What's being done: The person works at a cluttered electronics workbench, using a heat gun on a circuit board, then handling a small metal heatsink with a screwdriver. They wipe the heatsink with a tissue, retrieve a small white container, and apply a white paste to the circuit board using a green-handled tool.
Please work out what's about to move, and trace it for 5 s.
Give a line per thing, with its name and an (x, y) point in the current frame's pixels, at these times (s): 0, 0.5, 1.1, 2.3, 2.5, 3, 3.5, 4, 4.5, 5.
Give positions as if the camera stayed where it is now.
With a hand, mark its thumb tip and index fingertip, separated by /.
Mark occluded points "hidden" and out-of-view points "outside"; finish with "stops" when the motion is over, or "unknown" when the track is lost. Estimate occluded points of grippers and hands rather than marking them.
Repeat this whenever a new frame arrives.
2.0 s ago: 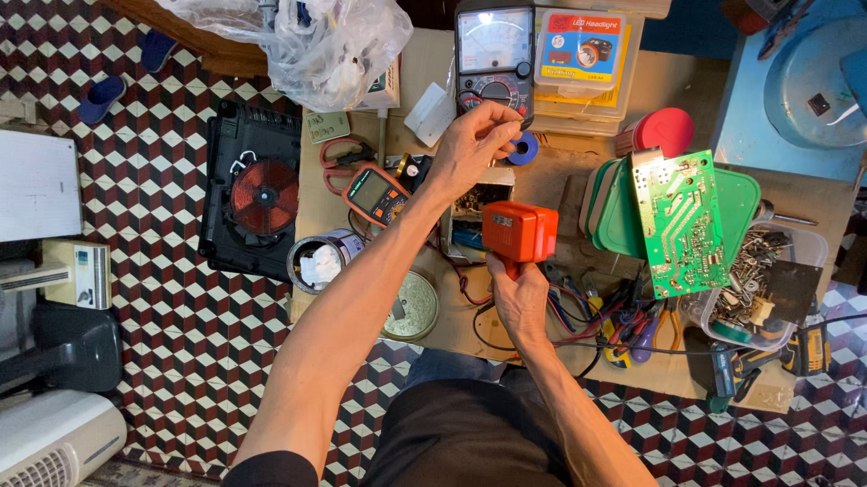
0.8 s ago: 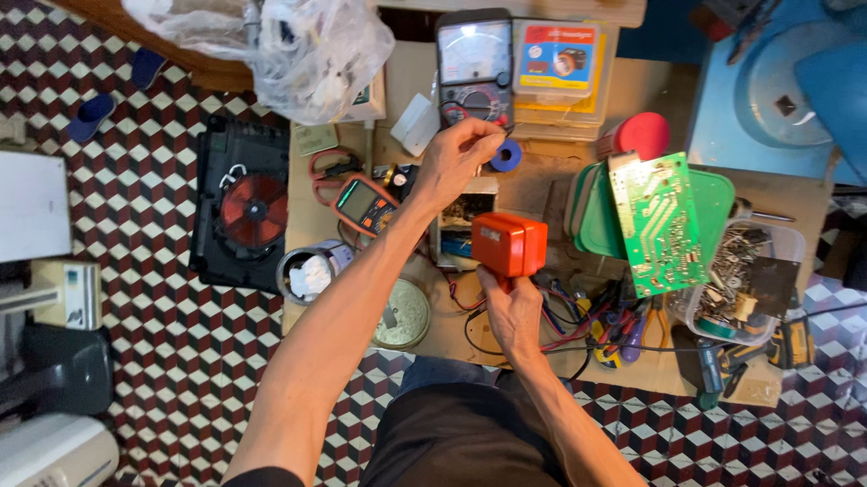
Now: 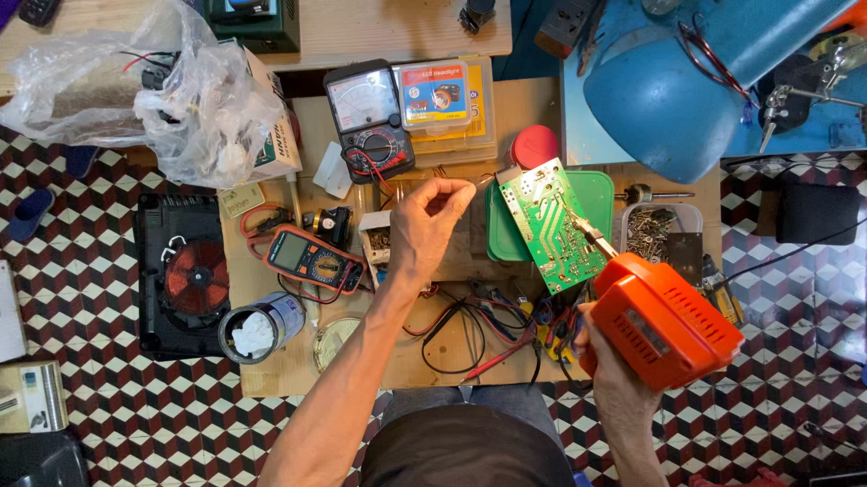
orange soldering gun: (657, 319) (643, 288) (708, 304) (662, 250) (654, 245) (661, 264) (688, 275) stops
green and tan circuit board: (551, 226) (551, 226) (551, 226) (551, 226) (551, 226) (551, 226) (569, 229) (609, 298) (705, 394) (791, 374)
blue spool of solder wire: (449, 212) (444, 224) (447, 212) (449, 239) stops
left hand: (467, 192)/(467, 190) (470, 206)/(464, 206) (433, 214)/(431, 214) (428, 231)/(427, 232) (427, 233)/(426, 234) (429, 230)/(427, 229) (407, 270)/(394, 254) (400, 297)/(400, 282) (469, 325)/(473, 327) (651, 213)/(642, 188)
right hand: (588, 329)/(589, 314) (577, 307)/(581, 291) (642, 300)/(645, 288) (651, 242)/(619, 247) (642, 234)/(612, 243) (657, 277)/(688, 271) (526, 240)/(588, 187) (576, 291)/(644, 237) (627, 350)/(720, 317) (643, 336)/(731, 306)

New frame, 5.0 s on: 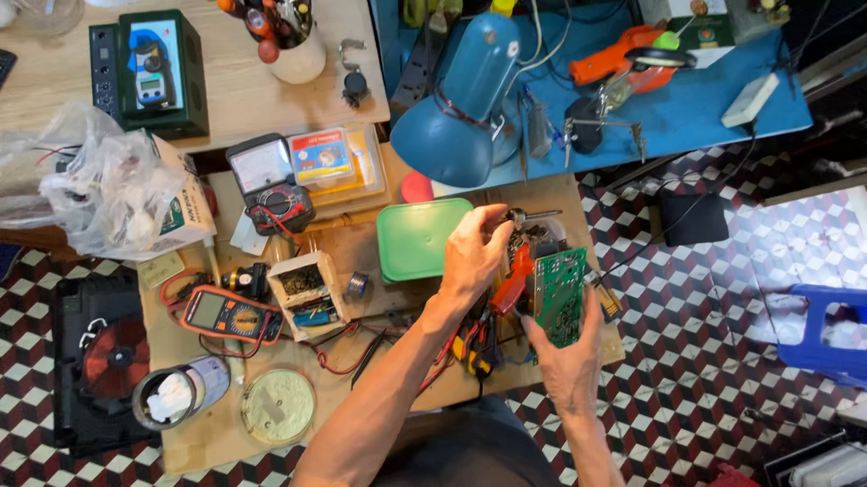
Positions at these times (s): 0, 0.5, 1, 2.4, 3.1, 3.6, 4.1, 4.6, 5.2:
green and tan circuit board: (559, 298) (582, 270) (586, 268) (486, 324) (488, 313) (483, 318) (482, 318) (481, 312) (478, 306)
small aluminium heatsink: (538, 131) (538, 131) (543, 99) (432, 248) stops
left hand: (508, 225)/(500, 208) (561, 140)/(533, 110) (538, 122)/(524, 119) (421, 253)/(416, 240) (454, 280)/(448, 260) (459, 279)/(459, 255) (458, 284)/(457, 266) (453, 287)/(451, 265) (453, 285)/(450, 264)
right hand: (525, 323)/(587, 285) (524, 317)/(586, 275) (524, 316)/(586, 270) (525, 332)/(499, 295) (536, 299)/(479, 290) stops

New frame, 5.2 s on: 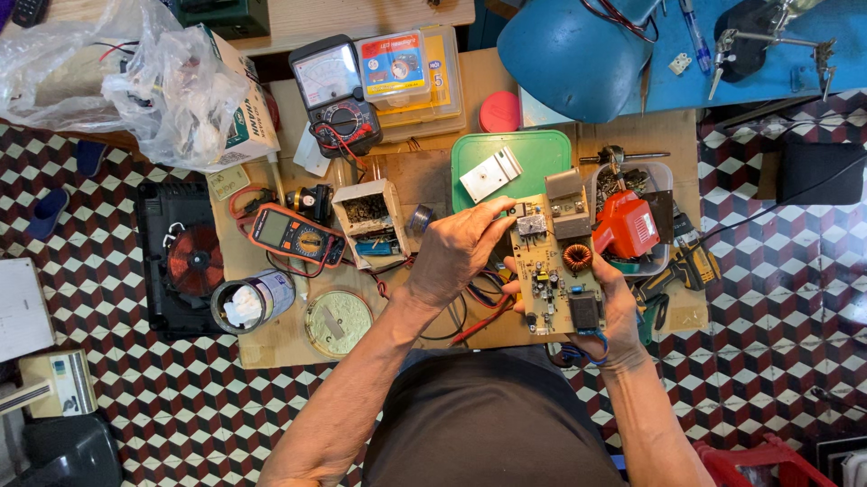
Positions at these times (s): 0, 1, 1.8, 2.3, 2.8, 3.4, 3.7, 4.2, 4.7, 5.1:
green and tan circuit board: (554, 260) (553, 262) (555, 263) (562, 263) (573, 265) (580, 268) (569, 263) (564, 257) stops
left hand: (510, 225)/(510, 201) (506, 225)/(506, 204) (510, 227)/(508, 209) (516, 224)/(513, 192) (533, 219)/(537, 186) (539, 221)/(544, 186) (528, 216)/(532, 183) (520, 215)/(525, 183) stops
right hand: (597, 250)/(536, 232) (593, 253)/(534, 237) (596, 253)/(536, 235) (601, 252)/(538, 244) (606, 265)/(569, 257) (594, 267)/(551, 251) (604, 260)/(551, 247) (604, 250)/(547, 233) stops

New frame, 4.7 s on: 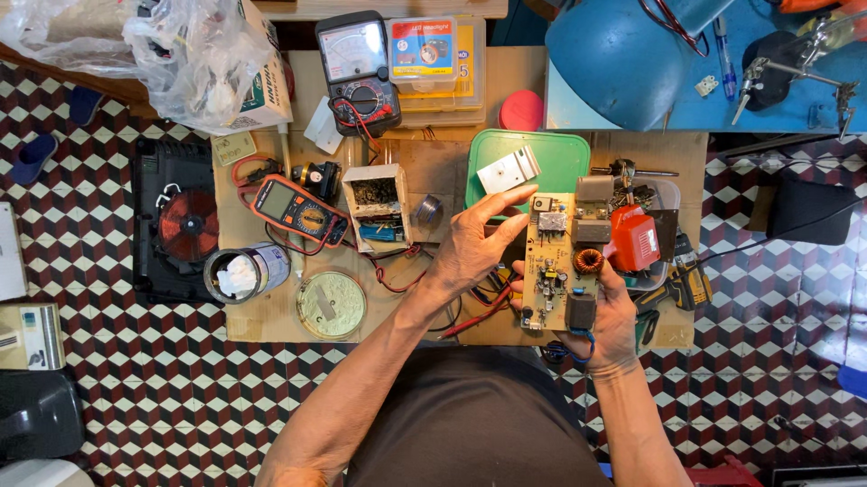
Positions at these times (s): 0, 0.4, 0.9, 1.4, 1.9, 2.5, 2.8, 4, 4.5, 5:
green and tan circuit board: (562, 261) (563, 259) (563, 259) (562, 260) (581, 251) (508, 199) (509, 194) (592, 344) stops
small aluminium heatsink: (508, 172) (508, 172) (508, 172) (508, 172) (508, 172) (406, 259) (403, 270) outside outside outside
left hand: (526, 220)/(534, 187) (526, 218)/(534, 186) (529, 216)/(533, 185) (526, 214)/(533, 185) (486, 221)/(466, 174) (418, 269)/(394, 252) (415, 278)/(391, 257) (385, 472)/(440, 442) outside/(394, 477) (334, 470)/(381, 441)
right hand: (606, 259)/(551, 236) (606, 259)/(553, 234) (606, 258)/(550, 236) (604, 259)/(550, 236) (598, 259)/(561, 239) (507, 206)/(506, 183) (513, 200)/(533, 179) (461, 465)/(455, 455) (493, 445)/(493, 426) (513, 381)/(534, 362)

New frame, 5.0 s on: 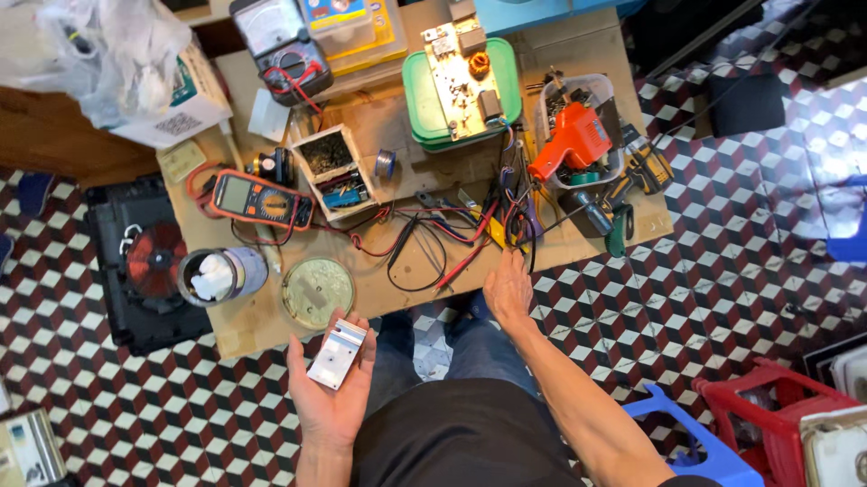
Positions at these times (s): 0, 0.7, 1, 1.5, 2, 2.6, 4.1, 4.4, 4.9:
small aluminium heatsink: (336, 354) (338, 329) (344, 322) (372, 294) (412, 270) (404, 313) (223, 349) (209, 349) (172, 370)
green-handled utility knife: (618, 233) (618, 233) (618, 233) (618, 233) (618, 233) (557, 264) (455, 325) (437, 317) (401, 341)
left hand: (291, 337)/(340, 312) (289, 305)/(340, 291) (295, 300)/(345, 287) (313, 276)/(363, 270) (345, 268)/(392, 266) (362, 256)/(417, 255) (304, 252)/(368, 243) (298, 254)/(366, 242) (283, 260)/(363, 244)
right hand: (491, 272)/(506, 248) (500, 256)/(518, 244) (496, 258)/(511, 249) (545, 247)/(552, 245) (602, 208)/(625, 186) (567, 292)/(549, 272) (421, 324)/(414, 341) (387, 351)/(395, 320) (367, 383)/(355, 339)

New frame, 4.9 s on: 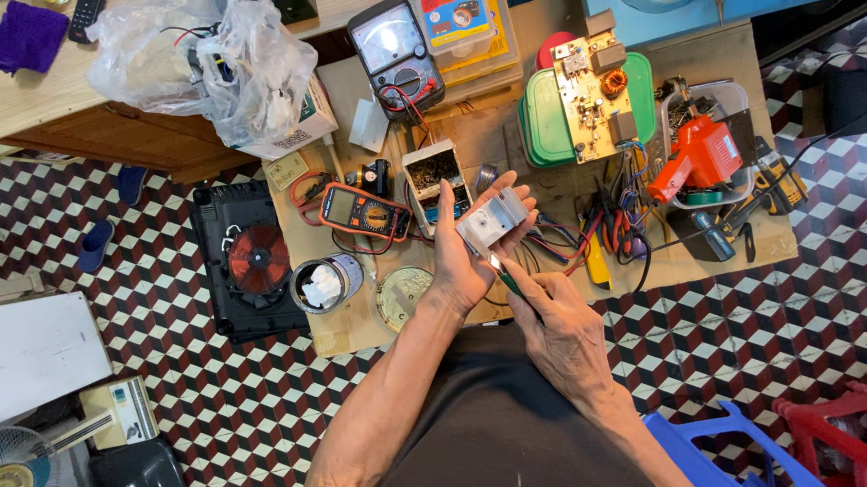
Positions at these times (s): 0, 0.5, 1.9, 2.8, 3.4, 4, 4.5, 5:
green-handled utility knife: (511, 280) (512, 280) (518, 288) (518, 281) (523, 284) (524, 273) (530, 269) (530, 302)
right hand: (514, 302)/(511, 259) (512, 300)/(512, 257) (516, 304)/(515, 263) (518, 302)/(519, 261) (521, 303)/(523, 262) (528, 295)/(531, 256) (530, 288)/(533, 249) (527, 324)/(524, 282)

